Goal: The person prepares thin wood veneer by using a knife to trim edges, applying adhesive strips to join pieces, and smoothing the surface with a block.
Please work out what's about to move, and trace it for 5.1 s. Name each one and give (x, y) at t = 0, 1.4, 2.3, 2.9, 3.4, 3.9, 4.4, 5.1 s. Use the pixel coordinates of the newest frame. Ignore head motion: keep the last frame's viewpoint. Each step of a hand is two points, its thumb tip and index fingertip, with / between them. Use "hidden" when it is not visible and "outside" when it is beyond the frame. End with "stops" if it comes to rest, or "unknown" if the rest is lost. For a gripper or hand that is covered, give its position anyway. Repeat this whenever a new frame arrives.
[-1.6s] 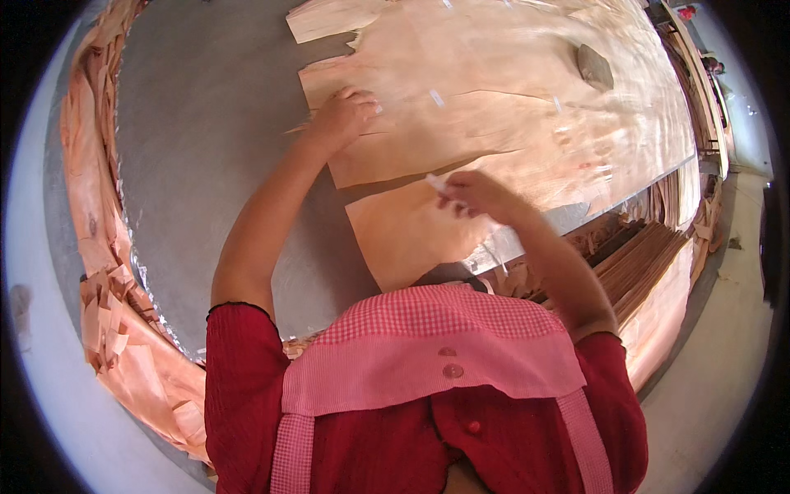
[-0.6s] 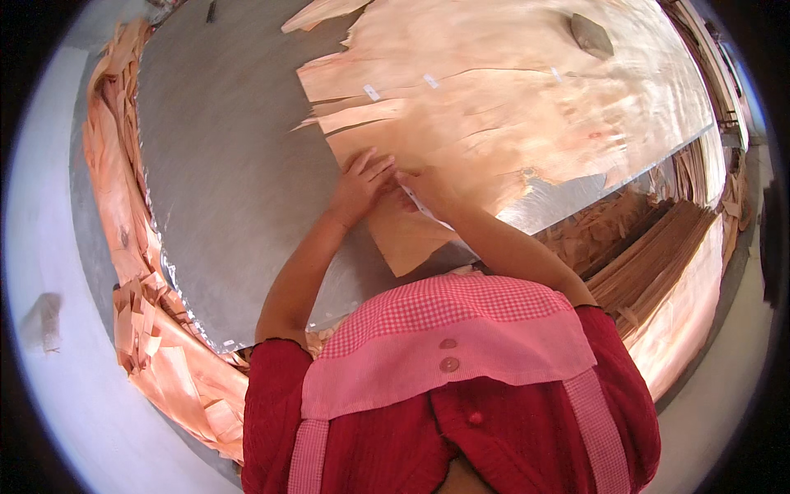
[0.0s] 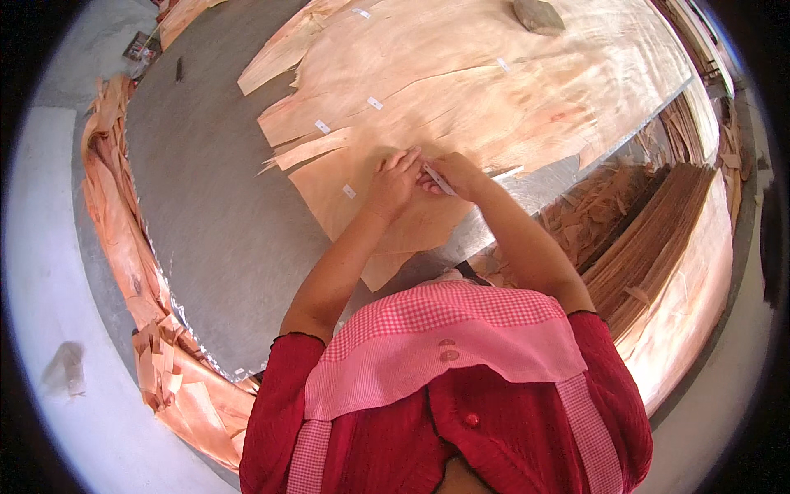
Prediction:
grey stone block: (538, 15) (538, 15) (416, 21) (374, 81) (386, 88) stops
black utility knife: (179, 69) (179, 69) (179, 69) (179, 69) (179, 69) (179, 69) (179, 69) (179, 86)
long white adhesive strip: (438, 180) hidden (501, 9) (451, 61) (447, 142) (425, 201) (428, 196) (431, 189)
left hand: (419, 178)/(420, 158) (335, 167)/(330, 147) (334, 166)/(333, 150) (330, 173)/(331, 150) (244, 115)/(238, 112) (250, 75)/(244, 67) (185, 69)/(172, 66) (169, 99)/(172, 92)
right hand: (426, 160)/(422, 172) (494, 62)/(491, 57) (445, 18)/(444, 15) (403, 99)/(401, 94) (445, 151)/(445, 146) (427, 199)/(427, 195) (446, 196)/(449, 174) (427, 180)/(435, 157)

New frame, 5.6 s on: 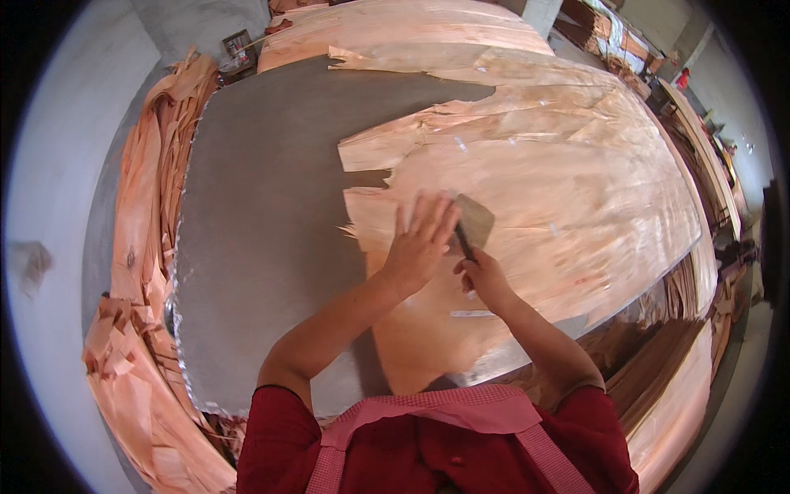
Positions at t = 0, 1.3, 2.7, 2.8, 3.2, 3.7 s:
black utility knife: (465, 243) hidden (533, 104) (539, 138) (573, 253) (564, 305)
narrow ragged veneer strip: (393, 140) (393, 140) (393, 140) (400, 134) (316, 129) outside
left hand: (447, 244)/(450, 213) (388, 172)/(378, 155) (386, 165)/(372, 145) (379, 158)/(368, 138) (286, 156)/(284, 164) outside
right hand: (460, 260)/(461, 245) (439, 127)/(425, 135) (534, 112)/(530, 103) (537, 134)/(538, 144) (572, 249)/(564, 246) (563, 302)/(554, 297)

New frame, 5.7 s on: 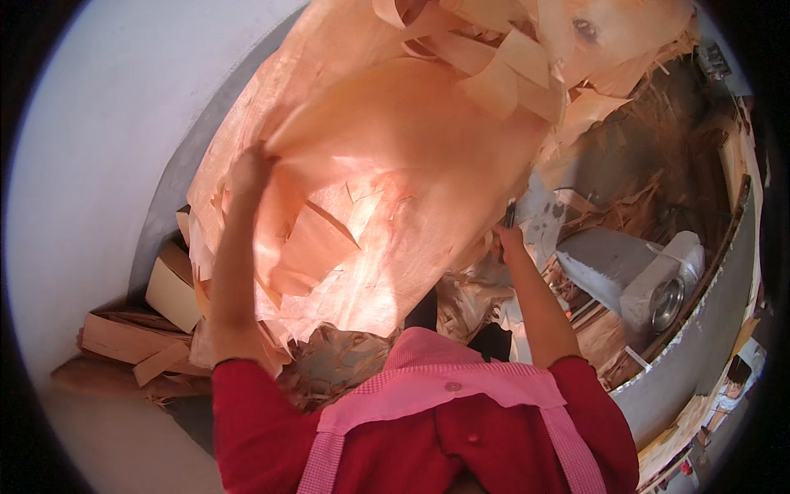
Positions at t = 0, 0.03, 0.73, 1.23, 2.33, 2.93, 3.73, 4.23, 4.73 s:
black utility knife: (507, 224) (502, 223) (484, 222) (489, 188) outside (401, 116) (489, 213) (531, 277) (546, 250)
wide rectangular veneer sheet: hidden hidden hidden hidden (411, 168) (411, 168) (377, 196) (440, 236) (470, 246)
large folded veneer sheets: hidden hidden (302, 209) (302, 209) (289, 126) (323, 135) (206, 150) (181, 163) (251, 161)
curled veneer sheet: (413, 154) (398, 151) (460, 180) (442, 114) hidden hidden hidden hidden hidden
left hand: (268, 159)/(254, 142) (257, 157)/(247, 145) (422, 308)/(396, 266) (287, 225)/(288, 219) (232, 74)/(251, 78) (285, 126)/(283, 106) (114, 94)/(118, 91) unknown
right hand: (494, 224)/(498, 224) (489, 218)/(494, 219) (466, 221)/(469, 224) (464, 204)/(464, 195) outside (375, 112)/(384, 121) (477, 199)/(478, 207) (535, 248)/(535, 256) (530, 234)/(533, 243)

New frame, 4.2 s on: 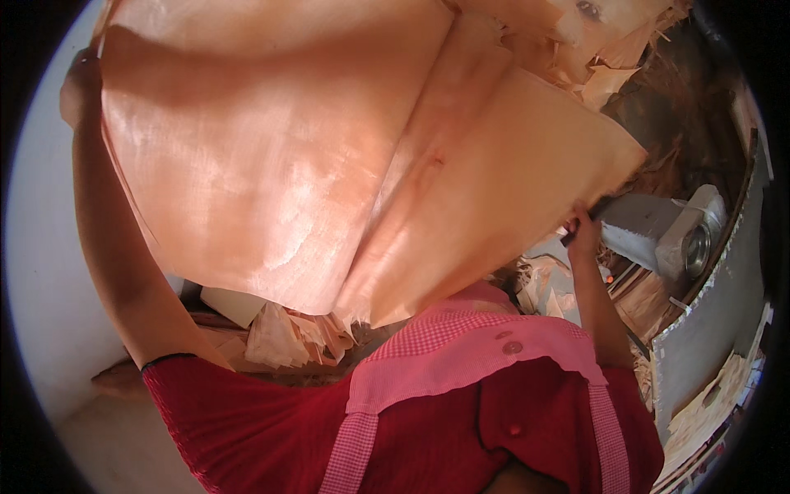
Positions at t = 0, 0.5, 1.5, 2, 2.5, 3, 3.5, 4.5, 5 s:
black utility knife: (578, 227) (587, 201) (384, 35) (477, 100) (592, 224) (578, 192) (581, 203) hidden hidden
wide rectangular veneer sheet: (500, 198) (527, 200) (516, 141) (499, 150) (497, 152) (484, 154) (510, 133) (707, 426) outside
large folded veneer sheets: (259, 148) (323, 147) (359, 141) (311, 81) (436, 144) stops
left hand: (92, 49)/(90, 46) (183, 66)/(180, 67) (302, 82)/(308, 85) (246, 72)/(246, 85) (398, 123)/(397, 96) (376, 130)/(376, 131) (529, 245)/(546, 216) (496, 248)/(503, 236) (635, 402)/(641, 402)
right hand: (578, 202)/(579, 209) (573, 189)/(576, 197) (377, 40)/(380, 53) (444, 110)/(449, 124) (600, 212)/(589, 207) (574, 183)/(567, 180) (558, 200)/(558, 186) unknown

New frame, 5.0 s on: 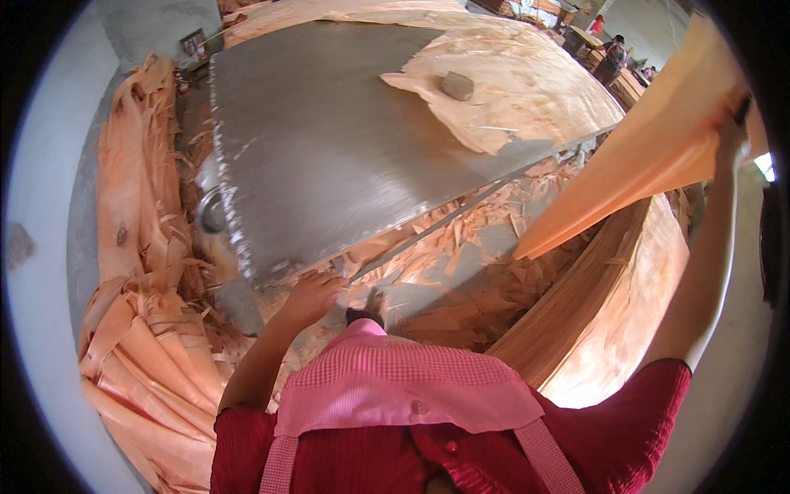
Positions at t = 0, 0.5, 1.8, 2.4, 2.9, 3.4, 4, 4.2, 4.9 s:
black utility knife: (739, 115) (415, 32) (470, 134) (475, 132) (473, 126) (538, 141) (519, 111) (512, 102) (488, 71)
long white adhesive strip: (496, 128) (496, 128) (496, 128) (487, 129) (492, 144) (522, 141) hidden hidden hidden
wide rectangular veneer sheet: (654, 148) (459, 33) (413, 128) (413, 128) (413, 128) (413, 128) (417, 126) (416, 134) (418, 158)
left hand: (338, 297)/(344, 283) (464, 156)/(468, 142) (459, 138)/(458, 132) (469, 144)/(466, 134) (475, 143)/(471, 131) (473, 146)/(470, 134) (410, 105)/(402, 92) (423, 135)/(421, 130) (406, 111)/(409, 105)
right hand: (722, 102)/(730, 101) (424, 19)/(422, 18) (481, 136)/(477, 133) (485, 138)/(483, 133) (471, 135)/(474, 137) (530, 138)/(529, 139) (547, 217)/(540, 218) (547, 207)/(543, 207) (487, 75)/(483, 73)

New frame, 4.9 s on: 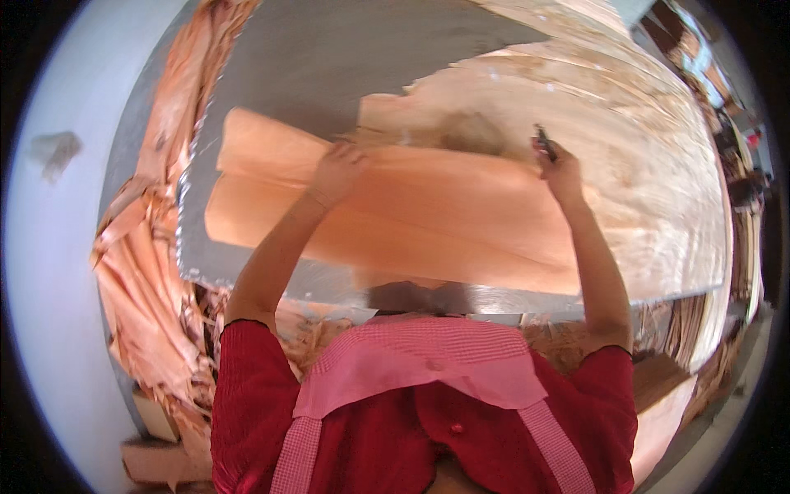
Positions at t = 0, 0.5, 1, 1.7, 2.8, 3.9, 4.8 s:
black utility knife: (546, 144) (531, 93) (514, 47) (571, 1) (479, 173) (481, 287) (456, 295)
wide rectangular veneer sheet: (401, 210) (391, 173) (405, 158) (438, 112) (373, 141) (378, 172) (367, 195)
left hand: (355, 169)/(366, 161) (354, 63)/(355, 51) (289, 107)/(283, 77) outside (228, 247)/(237, 233) (254, 106)/(249, 91) (265, 104)/(267, 105)
right hand: (537, 152)/(536, 143) (519, 107)/(529, 106) (514, 54)/(523, 54) (566, 7)/(575, 15) (465, 196)/(468, 186) (459, 288)/(470, 272) (439, 294)/(450, 283)

